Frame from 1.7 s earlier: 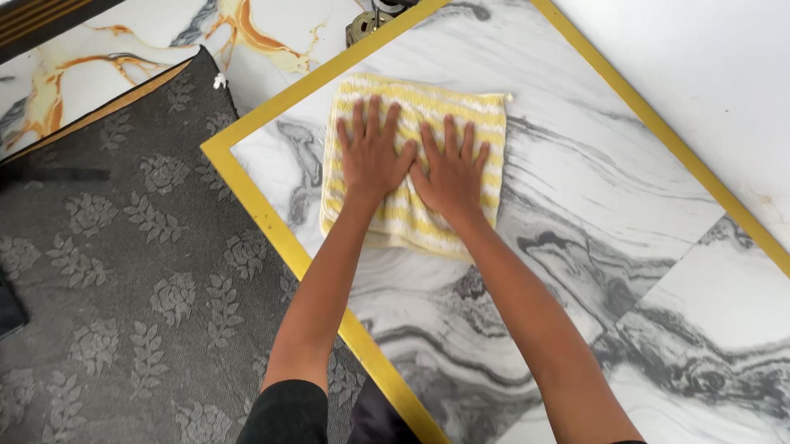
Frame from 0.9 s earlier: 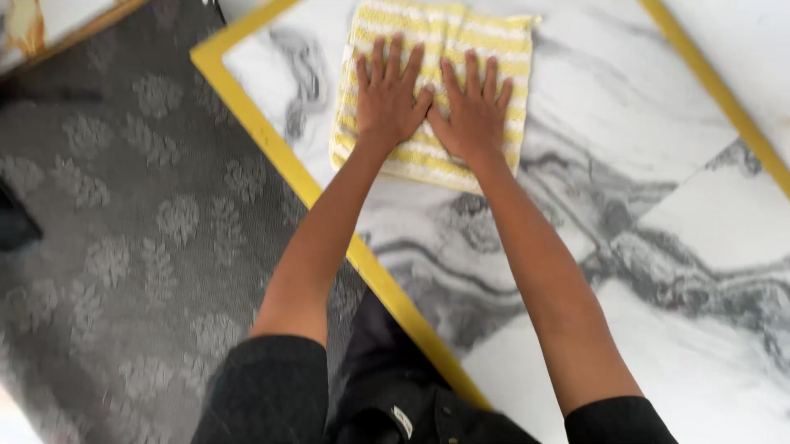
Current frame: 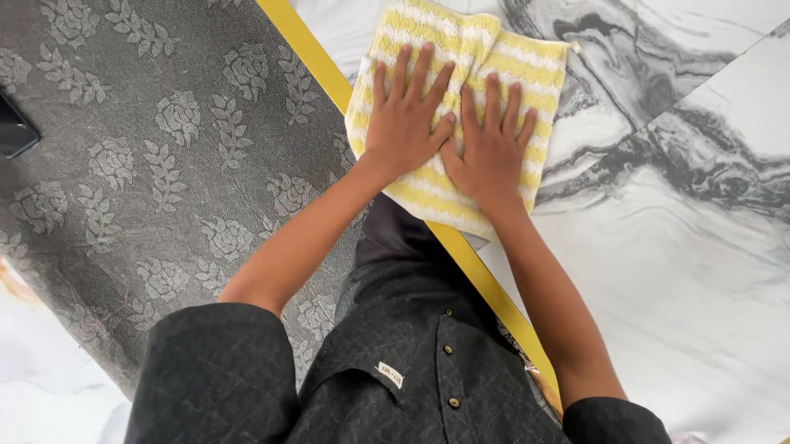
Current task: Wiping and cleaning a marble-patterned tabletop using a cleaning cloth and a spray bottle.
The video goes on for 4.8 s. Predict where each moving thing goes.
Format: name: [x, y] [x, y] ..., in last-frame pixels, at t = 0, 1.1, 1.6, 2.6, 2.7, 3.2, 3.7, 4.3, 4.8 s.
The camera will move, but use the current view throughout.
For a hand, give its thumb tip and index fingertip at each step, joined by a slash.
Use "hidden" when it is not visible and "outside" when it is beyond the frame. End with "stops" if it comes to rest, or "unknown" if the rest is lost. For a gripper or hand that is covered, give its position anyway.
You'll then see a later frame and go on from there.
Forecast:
yellow and white striped cloth: [459, 117] outside [510, 114] [634, 80] [664, 54] [716, 6] [593, 183] [589, 234] outside
left hand: [452, 117]/[449, 62] outside [511, 102]/[516, 50] [659, 55]/[679, 3] [692, 23]/outside outside [600, 173]/[626, 130] [609, 222]/[638, 186] outside
right hand: [447, 136]/[467, 89] outside [505, 118]/[542, 74] [648, 72]/[696, 37] [681, 41]/[729, 5] outside [594, 184]/[638, 156] [603, 232]/[646, 215] outside

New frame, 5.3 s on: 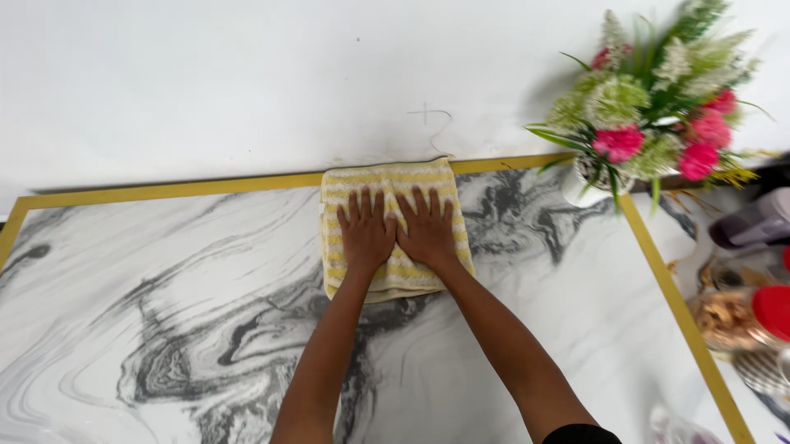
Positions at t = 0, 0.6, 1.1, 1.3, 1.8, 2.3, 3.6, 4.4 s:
yellow and white striped cloth: [395, 228] [456, 414] [455, 340] [455, 279] [456, 239] [474, 340] [561, 267] [523, 416]
left hand: [392, 216]/[377, 190] [461, 428]/[441, 383] [456, 328]/[447, 295] [454, 262]/[447, 232] [455, 218]/[449, 191] [475, 338]/[467, 299] [585, 247]/[581, 219] [537, 440]/[534, 390]
right hand: [394, 223]/[401, 193] [466, 436]/[470, 390] [460, 336]/[478, 299] [456, 270]/[474, 235] [455, 225]/[475, 194] [482, 345]/[501, 306] [592, 240]/[609, 222] [543, 430]/[571, 396]

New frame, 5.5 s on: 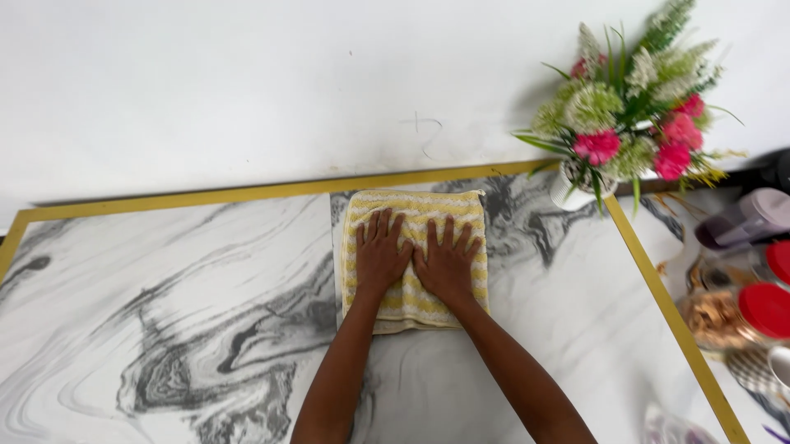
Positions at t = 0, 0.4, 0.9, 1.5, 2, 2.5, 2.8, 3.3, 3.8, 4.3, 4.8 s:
yellow and white striped cloth: [415, 259] [407, 236] [390, 348] outside outside stops
clear spray bottle with purple nozzle: [679, 429] [679, 429] [679, 429] [679, 429] [679, 429] [679, 429] [679, 429] [693, 393] [533, 342] [509, 319] [505, 318]
left hand: [408, 241]/[399, 214] [400, 223]/[387, 196] [379, 356]/[360, 322] outside outside/[505, 402] outside outside [773, 404]/[759, 363] [550, 333]/[561, 322] [509, 293]/[515, 291] [499, 290]/[512, 297]
right hand: [415, 249]/[434, 221] [405, 229]/[421, 201] [392, 366]/[403, 322] outside outside/[557, 433] outside outside outside/[765, 386] [581, 342]/[549, 323] [547, 289]/[518, 288] [539, 283]/[504, 285]

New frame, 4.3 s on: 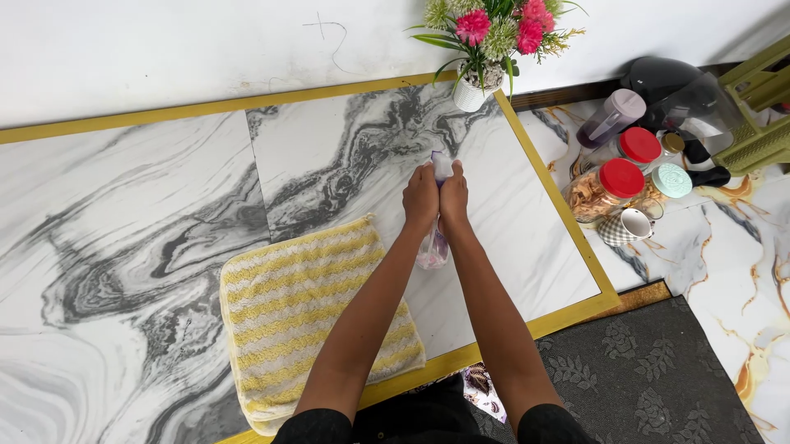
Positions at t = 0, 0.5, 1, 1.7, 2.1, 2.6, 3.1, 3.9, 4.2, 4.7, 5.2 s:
clear spray bottle with purple nozzle: [437, 210] [433, 207] [320, 214] [311, 221] [211, 300] [197, 316] [227, 264] [576, 234] [584, 246] [575, 229] [575, 229]
left hand: [427, 164]/[435, 169] [417, 160]/[431, 171] [271, 177]/[294, 180] [255, 188]/[279, 195] [110, 307]/[137, 292] [82, 338]/[133, 327] [133, 266]/[156, 252] [591, 194]/[600, 178] [611, 210]/[619, 194] [589, 163]/[595, 144] [441, 87]/[440, 52]
right hand: [459, 161]/[438, 169] [452, 154]/[426, 164] [312, 157]/[298, 169] [291, 168]/[275, 185] [150, 260]/[140, 276] [116, 285]/[108, 323] [183, 219]/[157, 241] [622, 214]/[597, 194] [633, 230]/[605, 208] [736, 185]/[715, 148] [562, 89]/[542, 60]

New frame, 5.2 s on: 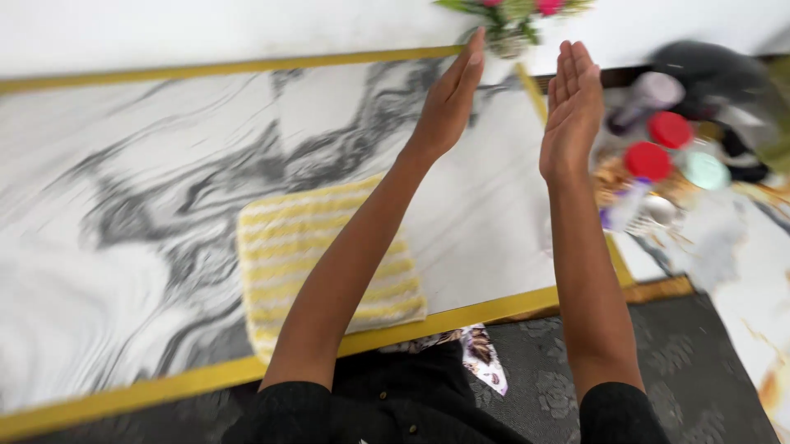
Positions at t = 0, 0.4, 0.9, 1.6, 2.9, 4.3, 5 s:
yellow and white striped cloth: [327, 265] [327, 265] [310, 239] [414, 230] [405, 104] [304, 69] [301, 228]
left hand: [477, 62]/[477, 27] [265, 182]/[260, 163] [309, 234]/[291, 206] [419, 234]/[404, 199] [403, 109]/[392, 83] [306, 66]/[287, 44] [303, 237]/[273, 209]
right hand: [598, 70]/[580, 40] [350, 159]/[338, 147] [321, 237]/[322, 204] [424, 241]/[432, 210] [408, 115]/[419, 88] [310, 76]/[315, 47] [312, 240]/[312, 205]

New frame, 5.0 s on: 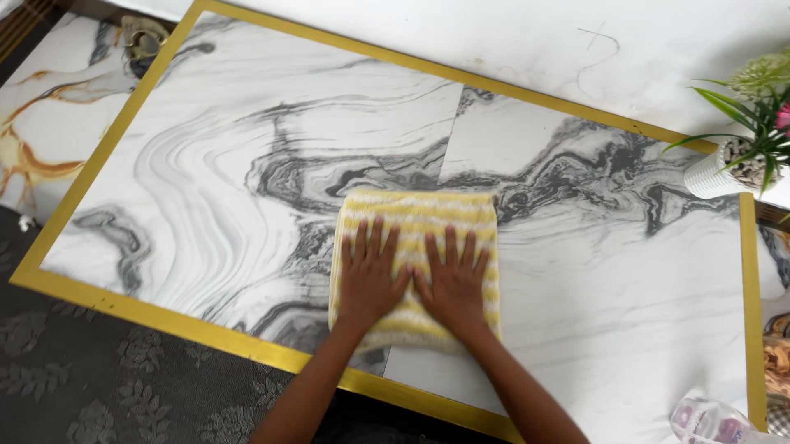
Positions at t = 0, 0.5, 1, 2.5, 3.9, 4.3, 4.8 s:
yellow and white striped cloth: [416, 268] [385, 233] [357, 88] [269, 202] [274, 303] [179, 260] [119, 227]
left hand: [409, 266]/[393, 225] [376, 218]/[354, 182] [351, 68]/[329, 39] [254, 197]/[234, 174] [258, 313]/[226, 295] [160, 268]/[120, 254] [74, 221]/[40, 214]
right hand: [415, 272]/[431, 236] [381, 229]/[391, 189] [355, 83]/[362, 49] [267, 202]/[256, 171] [270, 310]/[248, 278] [171, 269]/[151, 240] [97, 222]/[70, 193]

